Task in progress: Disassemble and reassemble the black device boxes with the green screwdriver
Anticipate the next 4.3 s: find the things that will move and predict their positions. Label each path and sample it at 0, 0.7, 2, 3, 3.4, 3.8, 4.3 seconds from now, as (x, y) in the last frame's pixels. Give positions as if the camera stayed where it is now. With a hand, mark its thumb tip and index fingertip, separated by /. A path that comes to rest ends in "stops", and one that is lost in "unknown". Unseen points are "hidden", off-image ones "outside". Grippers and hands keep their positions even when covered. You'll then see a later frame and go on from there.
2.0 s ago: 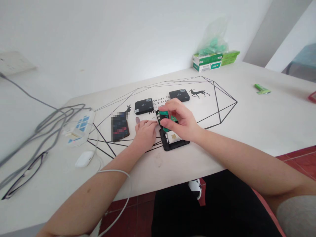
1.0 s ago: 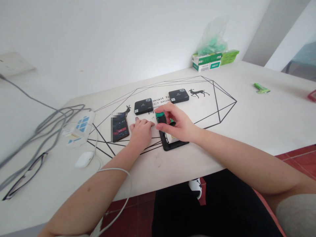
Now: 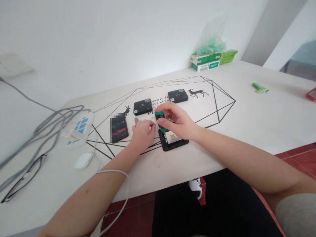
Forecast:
green and black screwdriver: (160, 118) (162, 118) (160, 120) (170, 107) (167, 110) (167, 114) (176, 106)
left hand: (153, 126)/(154, 129) (161, 129)/(160, 130) (161, 130)/(160, 130) (161, 129)/(161, 132) (159, 128)/(160, 131) (157, 126)/(156, 127) (158, 127)/(160, 130)
right hand: (160, 121)/(156, 113) (158, 122)/(157, 113) (160, 123)/(157, 114) (169, 112)/(175, 99) (168, 116)/(172, 105) (162, 121)/(171, 112) (171, 109)/(176, 98)

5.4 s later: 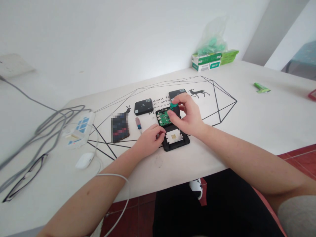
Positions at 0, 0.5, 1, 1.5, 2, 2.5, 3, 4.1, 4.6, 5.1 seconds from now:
left hand: (164, 134)/(166, 136) (163, 134)/(166, 136) (163, 134)/(165, 135) (163, 134)/(165, 135) (163, 134)/(165, 135) (163, 134)/(165, 135) (162, 133)/(164, 132) (168, 136)/(162, 123) stops
right hand: (170, 112)/(172, 105) (181, 107)/(175, 105) (167, 114)/(174, 109) (166, 112)/(172, 105) (177, 106)/(168, 103) (167, 111)/(171, 102) (176, 105)/(172, 102) (170, 113)/(167, 108) (169, 110)/(170, 106) (171, 112)/(168, 106)

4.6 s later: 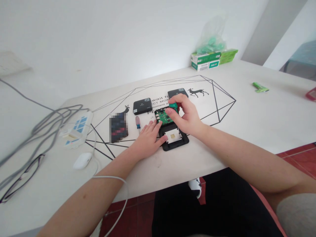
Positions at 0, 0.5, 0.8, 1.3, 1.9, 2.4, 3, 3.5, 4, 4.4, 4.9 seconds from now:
green and black screwdriver: (174, 109) (173, 110) (175, 110) (179, 109) (172, 110) (177, 113) (180, 107) (187, 99) (188, 105) (196, 108) (196, 108)
black box cover with metal plate and label: (174, 137) (174, 137) (174, 137) (174, 137) (174, 137) (174, 137) (174, 137) (174, 136) (174, 138) (175, 143) (165, 123)
right hand: (168, 110)/(169, 105) (170, 111)/(167, 106) (177, 104)/(170, 102) (167, 109)/(170, 105) (166, 112)/(161, 107) (176, 104)/(166, 105) (166, 106)/(171, 108) (178, 99)/(180, 101) (186, 107)/(187, 105) (169, 112)/(171, 115) (178, 97)/(159, 120)

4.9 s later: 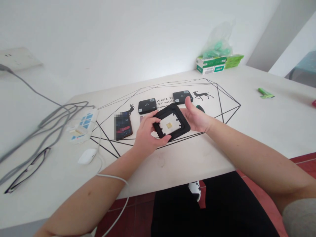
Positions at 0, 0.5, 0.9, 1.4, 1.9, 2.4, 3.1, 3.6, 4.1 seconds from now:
black box cover with metal plate and label: (171, 123) (166, 122) (166, 119) (171, 116) (175, 109) (174, 119) (172, 120) stops
black box shell with green circuit board: (173, 117) (173, 117) (173, 117) (173, 117) (173, 117) (171, 124) (171, 124) stops
left hand: (168, 135)/(161, 123) (162, 123)/(156, 123) (163, 119)/(157, 120) (166, 128)/(162, 122) (165, 134)/(165, 127) (166, 136)/(168, 133) (164, 133)/(163, 123) (165, 134)/(165, 126) (164, 134)/(165, 126)
right hand: (185, 99)/(164, 120) (170, 135)/(161, 104) (171, 129)/(163, 110) (165, 130)/(167, 99) (170, 122)/(173, 100) (172, 133)/(166, 112) (170, 133)/(165, 111) (167, 128)/(166, 116) (165, 128)/(164, 115)

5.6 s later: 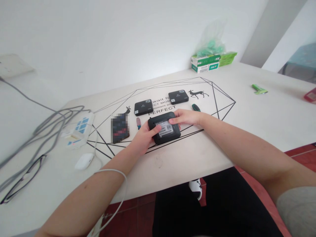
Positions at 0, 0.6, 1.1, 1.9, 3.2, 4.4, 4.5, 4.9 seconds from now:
green and black screwdriver: (196, 109) (196, 109) (196, 109) (196, 109) (186, 99) (173, 105) (176, 104) (177, 102)
black box cover with metal plate and label: (164, 128) (163, 126) (163, 122) (172, 119) (174, 122) stops
black box shell with green circuit board: (165, 131) (163, 130) (164, 127) (173, 123) (174, 127) stops
left hand: (164, 125)/(160, 121) (162, 123)/(160, 121) (161, 125)/(160, 122) (160, 129)/(162, 126) (158, 130)/(158, 126) (161, 135)/(162, 127) (161, 135)/(162, 127) (158, 132)/(157, 123)
right hand: (168, 124)/(173, 127) (169, 130)/(167, 127) (168, 124)/(166, 119) (172, 111)/(174, 111) (183, 93)/(187, 98) (175, 103)/(178, 102) (178, 99)/(181, 101) (180, 97)/(182, 100)

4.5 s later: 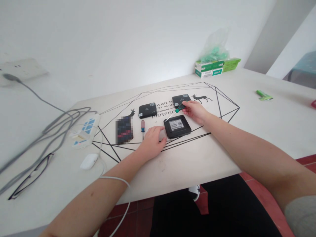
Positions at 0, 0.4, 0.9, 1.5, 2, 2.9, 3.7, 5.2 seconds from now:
green and black screwdriver: (180, 107) (181, 106) (174, 112) (179, 106) (182, 105) (182, 105) (180, 105) (180, 107)
left hand: (164, 138)/(165, 130) (161, 135)/(160, 126) (161, 135)/(158, 123) (161, 135)/(159, 123) (162, 136)/(161, 125) (163, 135)/(162, 125) (172, 135)/(170, 126) (161, 132)/(162, 125)
right hand: (182, 103)/(184, 105) (184, 101)/(186, 104) (175, 109)/(178, 108) (181, 99)/(184, 104) (184, 96)/(188, 102) (184, 96)/(188, 103) (180, 99)/(185, 103) (181, 101)/(183, 104)

